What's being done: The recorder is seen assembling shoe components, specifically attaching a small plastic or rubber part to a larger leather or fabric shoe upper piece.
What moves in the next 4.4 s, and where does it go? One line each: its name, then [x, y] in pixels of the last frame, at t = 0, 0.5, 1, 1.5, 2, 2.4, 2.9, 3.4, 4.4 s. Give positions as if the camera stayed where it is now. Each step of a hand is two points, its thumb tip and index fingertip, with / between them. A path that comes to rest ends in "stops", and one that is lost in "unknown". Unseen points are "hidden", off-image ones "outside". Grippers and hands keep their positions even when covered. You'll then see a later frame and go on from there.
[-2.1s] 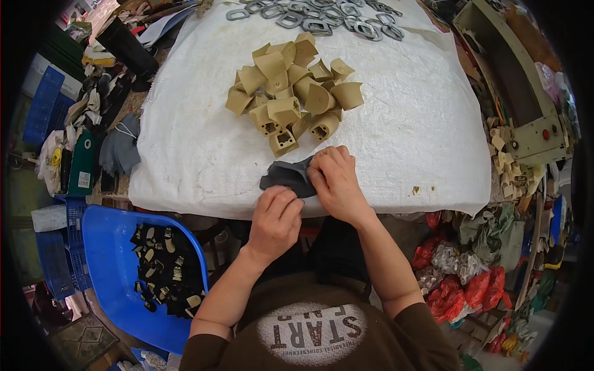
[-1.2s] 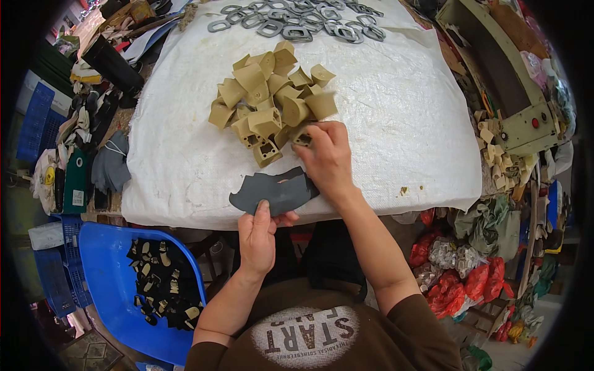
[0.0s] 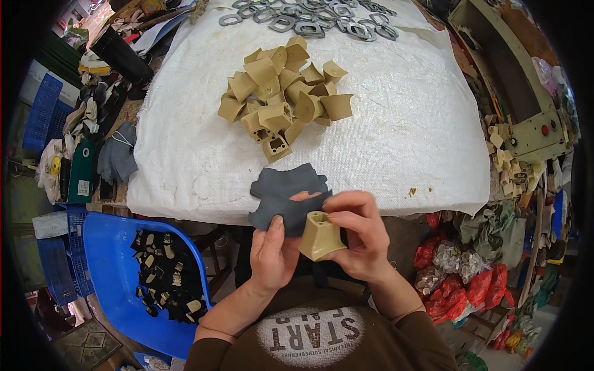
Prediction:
dark gray fabric heel cover: [288, 214] [283, 219] [288, 222] [297, 227] [305, 232] [312, 232] [303, 235] [302, 215] [298, 220]
tan plastic shoe heel: [320, 237] [317, 235] [314, 229] [317, 222] [320, 241] [327, 233] [318, 240] [297, 223] [293, 216]
left hand: [276, 217]/[298, 192] [281, 226]/[305, 200] [274, 226]/[295, 204] [314, 237]/[306, 201] [312, 239]/[329, 237] [298, 231]/[301, 212] [327, 253]/[310, 250] [302, 230]/[302, 221] [299, 224]/[296, 206]
right hand: [312, 256]/[330, 217] [309, 252]/[326, 220] [313, 241]/[322, 214] [320, 233]/[322, 215] [312, 260]/[317, 229] [318, 251]/[326, 219] [314, 257]/[315, 229] [322, 296]/[311, 230] [311, 244]/[308, 217]

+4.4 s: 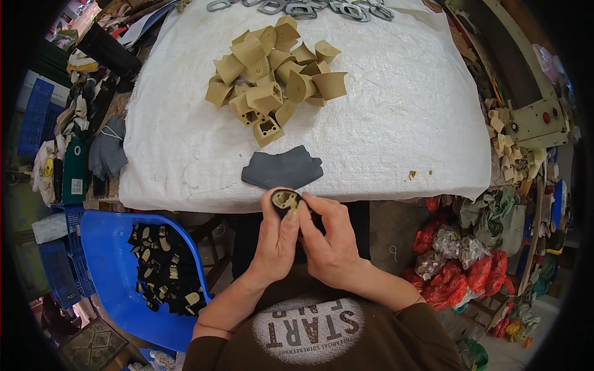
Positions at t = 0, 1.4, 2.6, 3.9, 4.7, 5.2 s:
dark gray fabric heel cover: [291, 206] [309, 210] [297, 221] [312, 203] [317, 223] [312, 210]
tan plastic shoe heel: [286, 202] [305, 220] [307, 224] [304, 212] [323, 238] [316, 225]
left hand: [293, 210]/[289, 192] [293, 202]/[325, 205] [301, 226]/[308, 205] [317, 226]/[294, 186] [315, 236]/[322, 199] [313, 221]/[316, 200]
right hand: [306, 231]/[302, 203] [313, 232]/[317, 223] [311, 236]/[290, 209] [311, 221]/[316, 182] [323, 206]/[310, 207] [321, 221]/[299, 207]

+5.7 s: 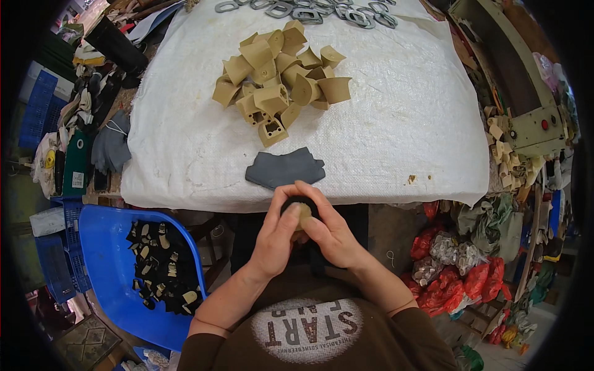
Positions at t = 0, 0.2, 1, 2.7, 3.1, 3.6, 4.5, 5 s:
dark gray fabric heel cover: [299, 202] [289, 187] [302, 241] hidden hidden hidden hidden hidden
tan plastic shoe heel: [301, 216] [289, 204] [307, 237] hidden hidden hidden hidden hidden
dark gray fabric heel cover: [285, 168] [285, 168] [285, 168] [277, 169] [282, 166] [278, 171] [288, 179] [289, 185]
tan plastic shoe heel: [303, 90] [303, 90] [303, 90] [303, 90] [303, 90] [303, 90] [357, 143] [353, 149]
left hand: [288, 203]/[305, 193] [268, 191]/[303, 191] [299, 209]/[288, 220] [190, 228]/[174, 212] [279, 195]/[285, 185] [277, 182]/[293, 186] [276, 187]/[297, 185] [277, 191]/[302, 189]
right hand: [307, 219]/[292, 191] [313, 221]/[305, 195] [311, 217]/[312, 220] [298, 174]/[299, 169] [306, 159]/[306, 156] [318, 162]/[330, 134] [353, 138]/[367, 134] [348, 162]/[357, 135]

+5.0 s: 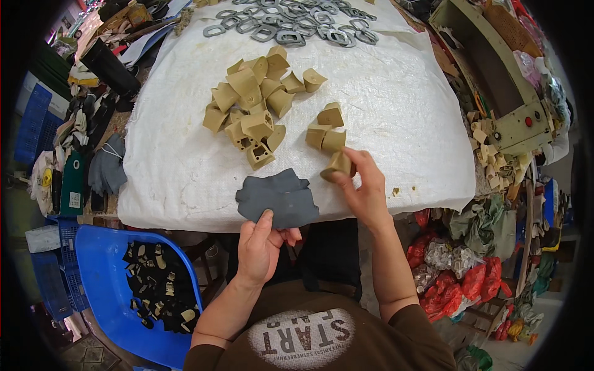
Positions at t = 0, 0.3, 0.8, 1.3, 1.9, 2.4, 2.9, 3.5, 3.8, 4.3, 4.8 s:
dark gray fabric heel cover: [278, 205] [273, 209] [271, 217] [263, 227] [273, 226] [281, 231] [288, 235] [319, 237] [306, 243] [286, 245] [299, 231]
tan plastic shoe heel: [337, 168] [332, 177] [305, 242] [296, 242] [296, 230] [296, 226] [301, 244] [310, 238] [305, 247] [289, 240] [289, 239]
left hand: [267, 211]/[290, 208] [262, 215]/[282, 201] [260, 222]/[275, 198] [269, 235]/[289, 207] [260, 234]/[277, 209] [289, 237]/[283, 206] [294, 242]/[311, 234] [299, 255]/[294, 243] [311, 264]/[296, 253] [286, 245]/[294, 228] [292, 245]/[288, 228]
right hand: [333, 180]/[340, 154] [330, 189]/[337, 161] [302, 257]/[316, 217] [294, 258]/[305, 227] [300, 245]/[303, 216] [303, 242]/[300, 220] [297, 263]/[298, 233] [302, 256]/[309, 227] [301, 264]/[303, 235] [307, 270]/[299, 242] [308, 235]/[308, 234]

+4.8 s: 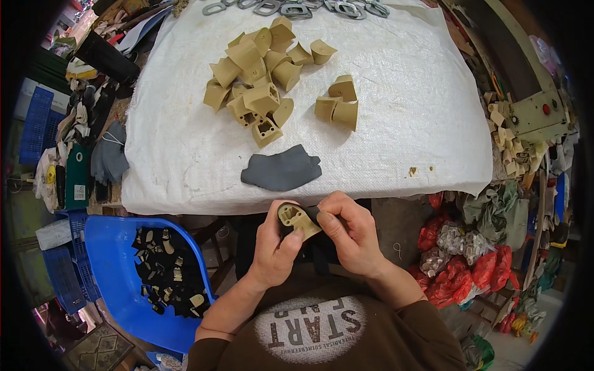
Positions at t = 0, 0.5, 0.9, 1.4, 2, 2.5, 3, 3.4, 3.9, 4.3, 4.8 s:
dark gray fabric heel cover: [308, 213] [291, 210] [317, 226] [305, 213] [309, 215] [304, 223] [292, 221] [309, 235] [303, 211] [294, 207] [296, 209]
tan plastic shoe heel: [298, 222] [286, 208] [306, 229] [295, 217] [302, 222] [316, 226] [303, 223] [322, 238] [306, 223] [307, 215] [307, 213]
left hand: [300, 229]/[296, 210] [293, 216]/[288, 197] [294, 227]/[313, 196] [285, 208]/[313, 194] [292, 207]/[318, 215] [298, 225]/[314, 193] [298, 225]/[295, 202] [321, 253]/[326, 211] [298, 224]/[315, 199] [298, 219]/[292, 188] [304, 218]/[298, 182]
right hand: [318, 217]/[318, 216] [310, 236]/[299, 209] [321, 238]/[307, 203] [319, 214]/[315, 189] [309, 232]/[312, 224] [307, 249]/[300, 205] [309, 232]/[285, 206] [310, 205]/[304, 221] [323, 215]/[295, 204] [316, 215]/[306, 190] [322, 209]/[307, 179]

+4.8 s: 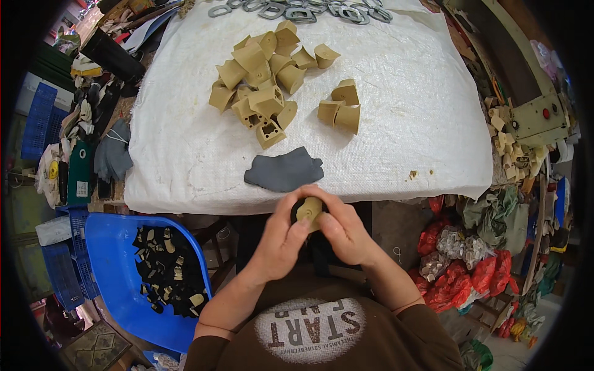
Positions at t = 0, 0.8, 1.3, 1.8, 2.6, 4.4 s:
dark gray fabric heel cover: [299, 209] [299, 204] [299, 206] [308, 218] [306, 205] [290, 225]
tan plastic shoe heel: [309, 213] [306, 217] [310, 223] [315, 229] [306, 220] [291, 230]
left hand: [306, 218]/[301, 183] [301, 208]/[285, 181] [308, 209]/[289, 183] [311, 229]/[314, 197] [294, 206]/[305, 190] [299, 248]/[286, 216]
right hand: [324, 210]/[310, 180] [307, 219]/[324, 193] [306, 213]/[322, 185] [332, 197]/[324, 190] [318, 212]/[296, 188] [312, 224]/[307, 222]

